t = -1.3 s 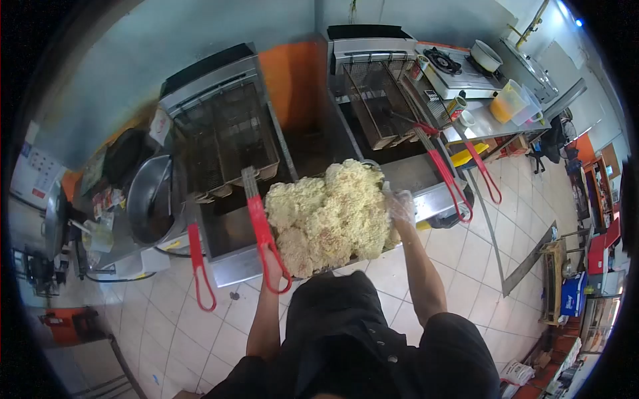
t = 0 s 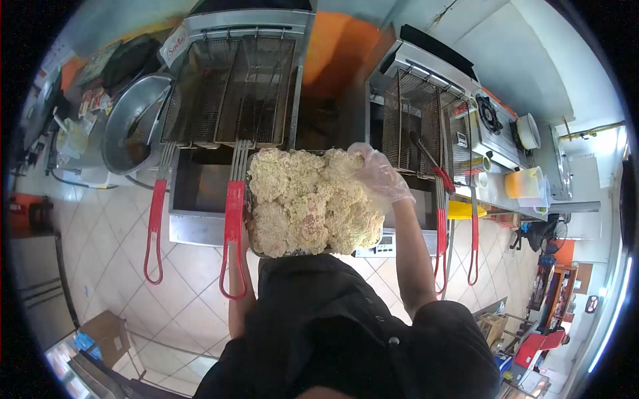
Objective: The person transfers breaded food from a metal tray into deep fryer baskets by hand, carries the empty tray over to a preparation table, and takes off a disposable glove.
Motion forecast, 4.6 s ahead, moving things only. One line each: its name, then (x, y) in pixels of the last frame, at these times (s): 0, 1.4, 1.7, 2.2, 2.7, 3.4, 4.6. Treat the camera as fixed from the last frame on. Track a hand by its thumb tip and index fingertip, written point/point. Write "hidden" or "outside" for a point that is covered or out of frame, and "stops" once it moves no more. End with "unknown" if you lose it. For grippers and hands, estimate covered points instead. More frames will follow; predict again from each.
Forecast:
red-handled tongs: (432, 164) (202, 120) (214, 115) stops
breaded chicken piece: (344, 172) (344, 172) (345, 170) (367, 173) (350, 169) (403, 136) (399, 154)
right hand: (354, 172)/(359, 153) (291, 109)/(318, 122) (333, 162)/(344, 158) (365, 180)/(374, 155) (350, 169)/(359, 165) (395, 129)/(398, 115) (340, 171)/(352, 158)

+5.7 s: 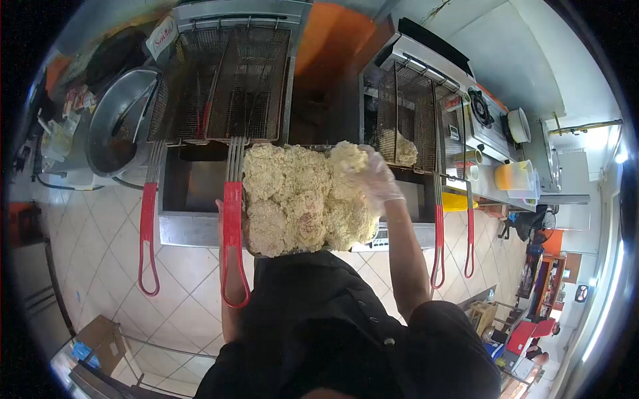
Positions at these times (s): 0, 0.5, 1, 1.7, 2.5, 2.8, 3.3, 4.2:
breaded chicken piece: (350, 163) (414, 115) (398, 128) stops
breaded chicken piece: hidden (352, 221) (346, 220) (334, 209) (333, 197) (421, 102) (399, 105) (399, 105)
breaded chicken piece: hidden hidden hidden hidden hidden (301, 171) (303, 170) (464, 129)
left hand: (218, 201)/(237, 204) (225, 204)/(236, 202) (218, 201)/(238, 203) (228, 204)/(238, 200) (220, 202)/(237, 202) (224, 205)/(237, 202) (217, 200)/(238, 201) (230, 205)/(239, 201)
right hand: (347, 174)/(353, 154) (424, 111)/(431, 99) (348, 212)/(366, 207) (340, 216)/(348, 194) (352, 201)/(346, 180) (426, 118)/(440, 102) (313, 176)/(302, 154) (464, 134)/(472, 123)

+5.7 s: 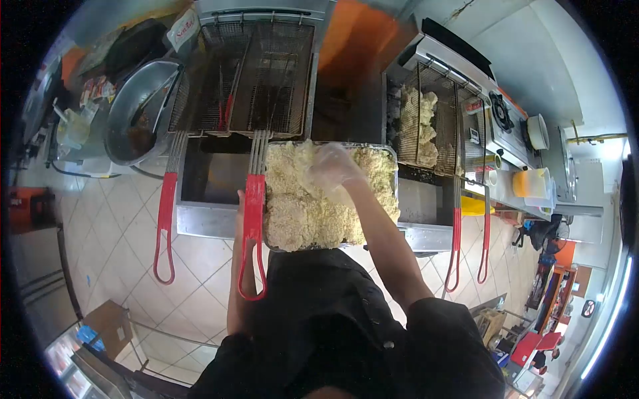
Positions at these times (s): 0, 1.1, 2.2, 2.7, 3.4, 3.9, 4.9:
breaded chicken piece: (318, 178) (376, 208) (377, 171) (382, 178) (416, 187) (461, 122) (461, 122)
right hand: (313, 171)/(320, 163) (386, 199)/(392, 196) (377, 164)/(383, 163) (386, 164)/(395, 161) (447, 186)/(443, 176) (506, 105)/(497, 104) (296, 217)/(295, 205)

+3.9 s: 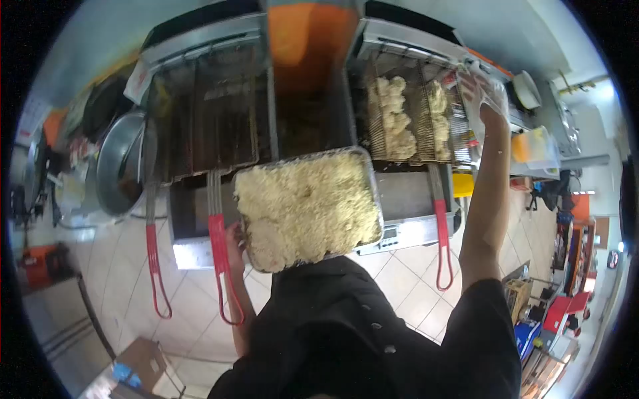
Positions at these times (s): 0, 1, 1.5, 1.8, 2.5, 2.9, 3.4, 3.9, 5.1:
metal tray of breading: (308, 207) (299, 210) (297, 212) (297, 212) (295, 216) (292, 213) stops
breaded chicken piece: (267, 242) (264, 248) (282, 232) (290, 229) (314, 221) (253, 107) (230, 142) stops
breaded chicken piece: hidden hidden hidden hidden hidden hidden (274, 221) (280, 188) (229, 84)
right hand: (473, 70)/(464, 72) (266, 243)/(262, 231) (281, 232)/(280, 214) (294, 236)/(276, 233) (313, 226)/(301, 219) (231, 143)/(219, 118) (252, 238)/(257, 234) (249, 199)/(258, 200) (207, 111)/(209, 85)

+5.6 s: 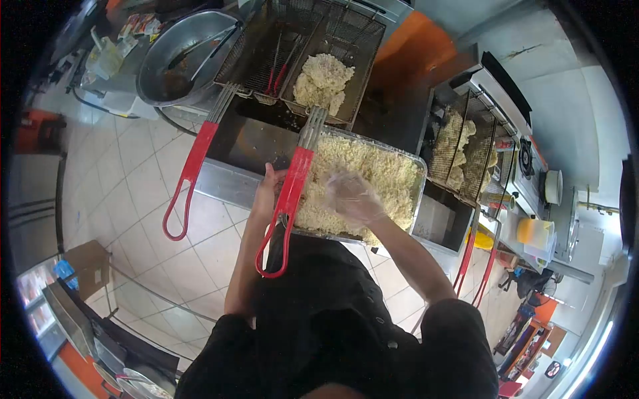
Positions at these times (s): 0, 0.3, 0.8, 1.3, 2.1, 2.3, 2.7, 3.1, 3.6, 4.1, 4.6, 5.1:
breaded chicken piece: (334, 195) (343, 189) (353, 182) (354, 183) (360, 182) (355, 177) (350, 188) (354, 199) (378, 174) (341, 46) stops
right hand: (322, 192)/(336, 188) (344, 200)/(345, 190) (366, 203)/(364, 185) (389, 220)/(380, 215) (368, 188)/(371, 179) (360, 183)/(370, 172) (348, 193)/(367, 186) (363, 215)/(371, 198) (381, 186)/(375, 159) (366, 34)/(368, 19) (396, 197)/(402, 199) (398, 221)/(413, 202)

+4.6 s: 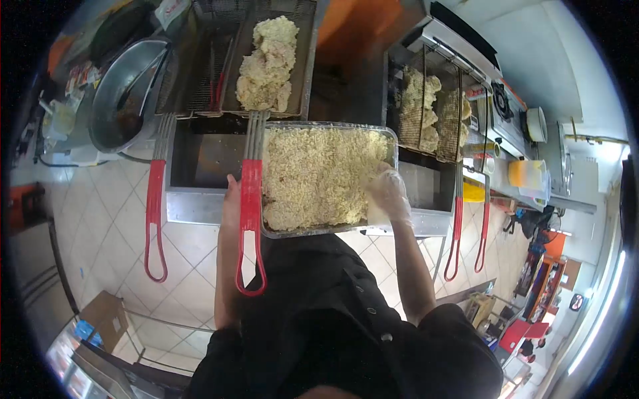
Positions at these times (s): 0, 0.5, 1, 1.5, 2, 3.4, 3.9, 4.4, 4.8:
metal tray of breading: (327, 179) (328, 179) (327, 179) (327, 179) (328, 180) (300, 176) (294, 178) (311, 174) (324, 175)
red-handled tongs: (217, 82) (217, 82) (217, 82) (217, 82) (217, 82) (219, 80) (189, 35) (128, 112) (128, 112)
breaded chicken piece: (367, 185) (374, 194) (377, 192) (379, 150) (371, 148) (198, 92) stops
right hand: (369, 175)/(377, 175) (377, 200)/(389, 176) (375, 193)/(389, 186) (371, 176)/(387, 149) (394, 165)/(393, 159) (214, 69)/(216, 63) (180, 37)/(176, 36) (156, 37)/(161, 21) (355, 169)/(356, 160)

